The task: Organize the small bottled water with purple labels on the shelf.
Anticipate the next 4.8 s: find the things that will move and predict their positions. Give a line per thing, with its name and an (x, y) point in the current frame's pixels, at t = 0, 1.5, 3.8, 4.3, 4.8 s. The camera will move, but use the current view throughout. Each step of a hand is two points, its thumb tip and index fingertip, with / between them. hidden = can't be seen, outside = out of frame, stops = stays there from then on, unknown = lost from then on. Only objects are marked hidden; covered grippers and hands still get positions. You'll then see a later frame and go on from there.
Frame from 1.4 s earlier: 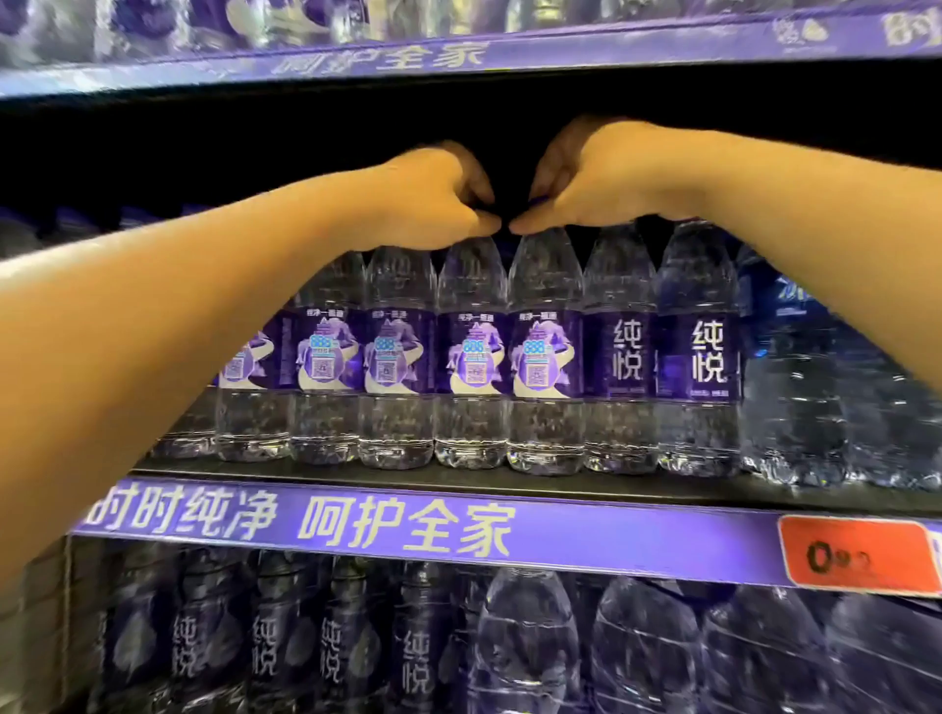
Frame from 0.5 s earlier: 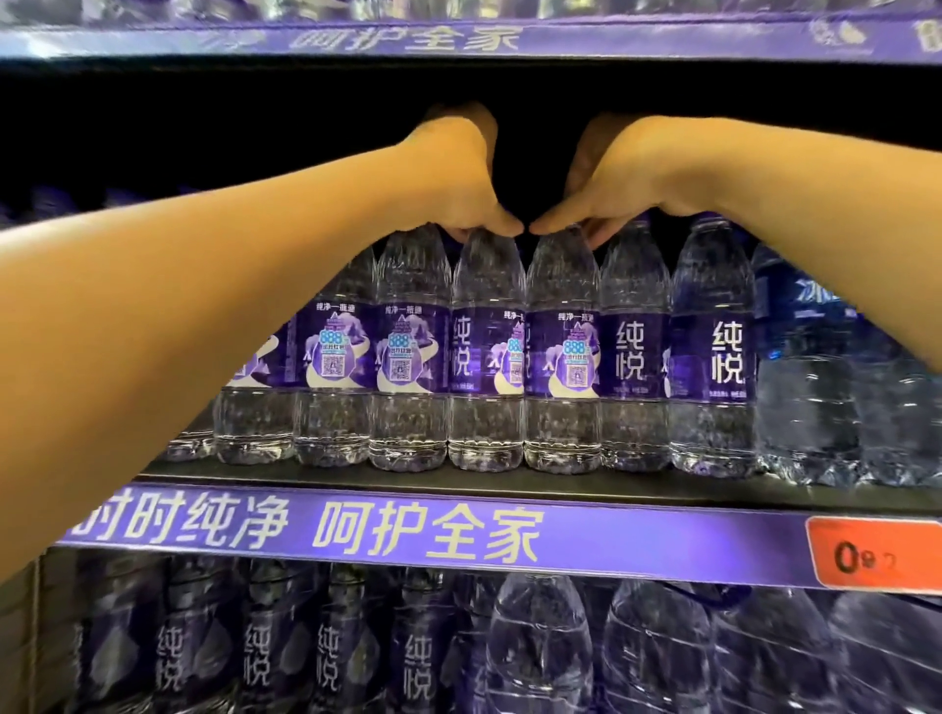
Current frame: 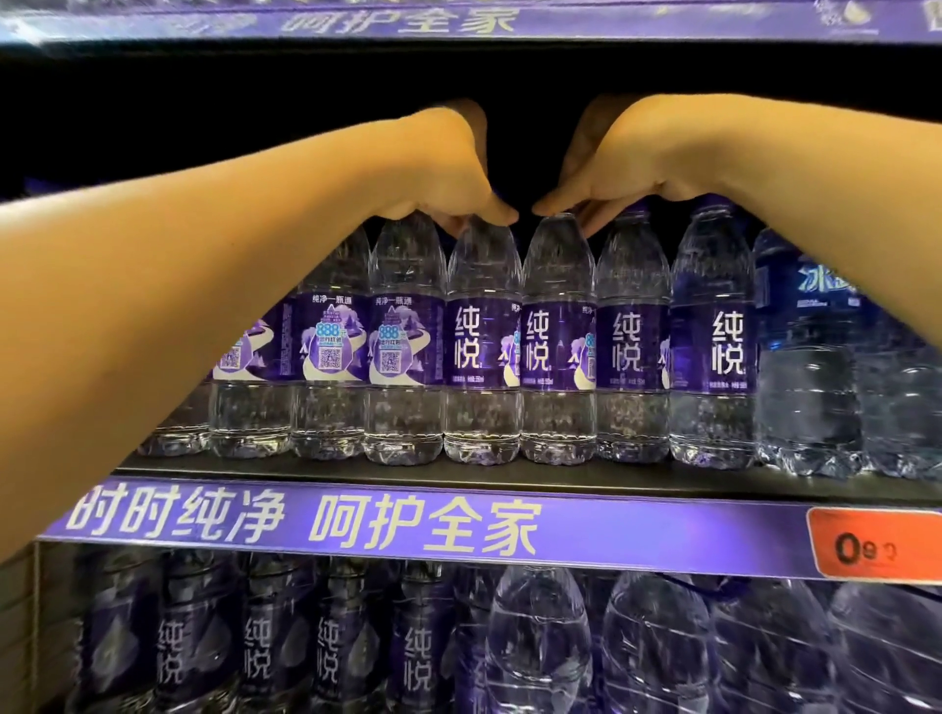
left hand: (516, 223)/(483, 207) (499, 174)/(463, 163) unknown
right hand: (537, 212)/(534, 191) (604, 213)/(630, 194) unknown

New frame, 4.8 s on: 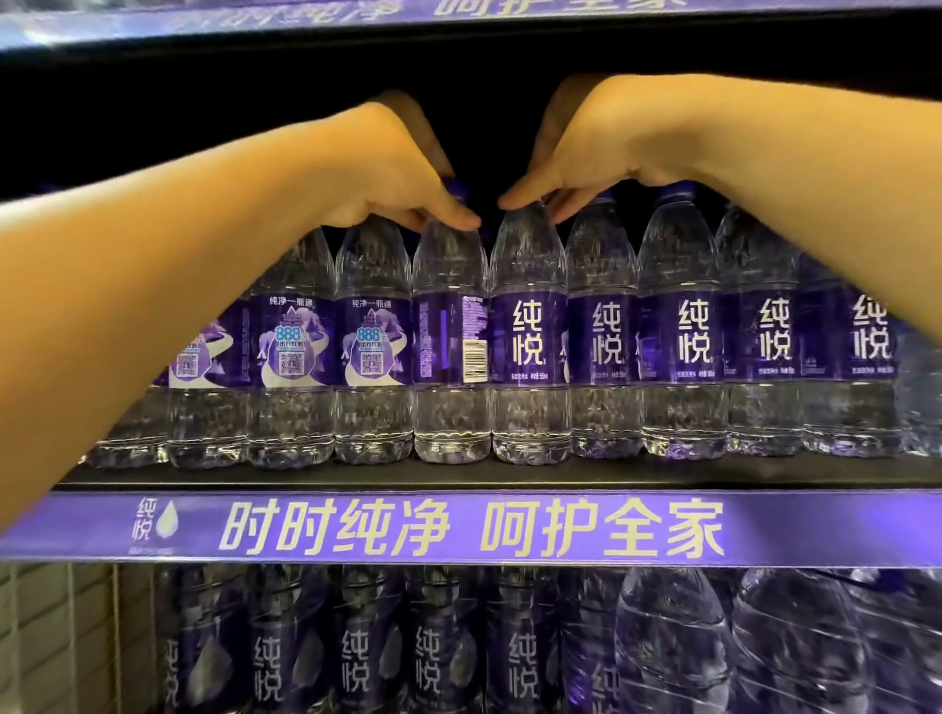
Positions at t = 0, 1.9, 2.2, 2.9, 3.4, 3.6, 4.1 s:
left hand: (484, 226)/(472, 180) (483, 227)/(468, 186) (507, 211)/(472, 186) (548, 214)/(526, 204) (552, 215)/(524, 207) (553, 212)/(531, 202) (436, 170)/(429, 164)
right hand: (560, 212)/(562, 173) (502, 213)/(521, 197) (504, 189)/(517, 169) (579, 213)/(585, 204) (579, 213)/(582, 205) (576, 210)/(580, 204) (522, 161)/(555, 156)

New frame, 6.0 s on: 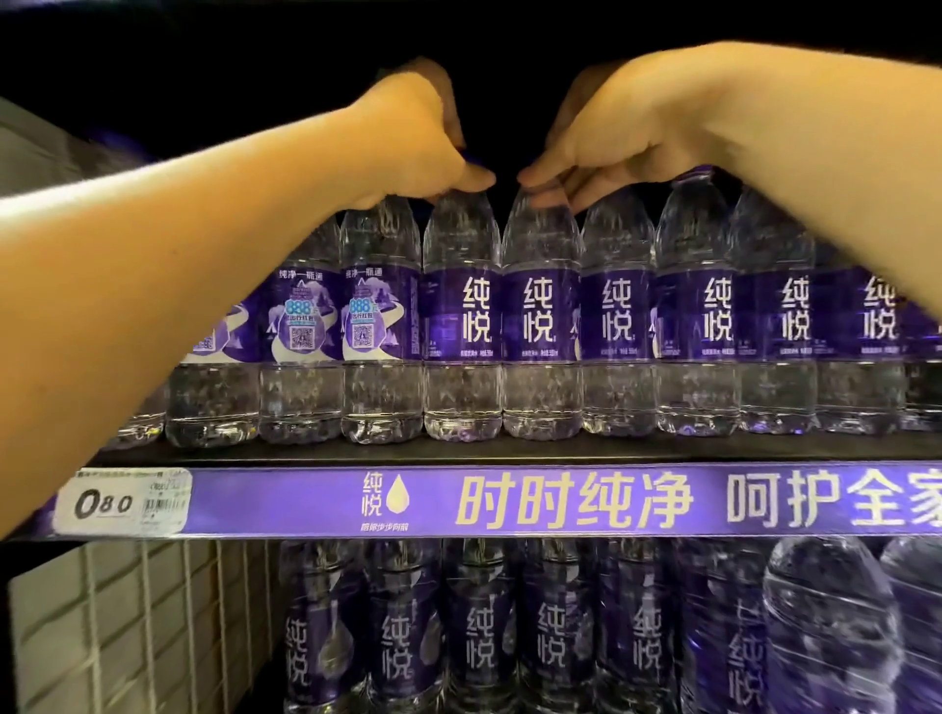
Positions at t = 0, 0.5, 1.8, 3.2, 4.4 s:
small water bottle with purple label: (381, 309) (381, 309) (381, 309) (393, 307) (415, 304)
small water bottle with purple label: (300, 314) (300, 314) (300, 314) (323, 306) (339, 304)
left hand: (499, 175)/(467, 149) (487, 184)/(473, 151) (561, 155)/(535, 163) (326, 175)/(313, 160) (333, 183)/(307, 148)
right hand: (527, 187)/(516, 181) (451, 315)/(449, 284) (589, 178)/(586, 171) (330, 189)/(360, 172) (345, 196)/(373, 158)

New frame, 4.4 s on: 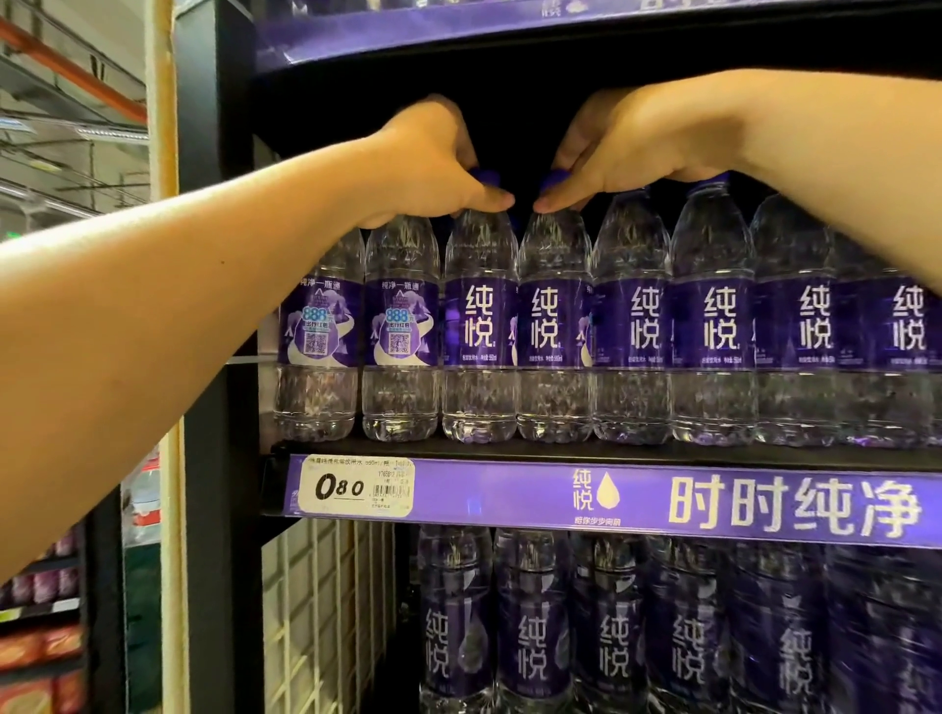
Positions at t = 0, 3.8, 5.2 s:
small water bottle with purple label: (480, 314) (500, 312) (487, 316)

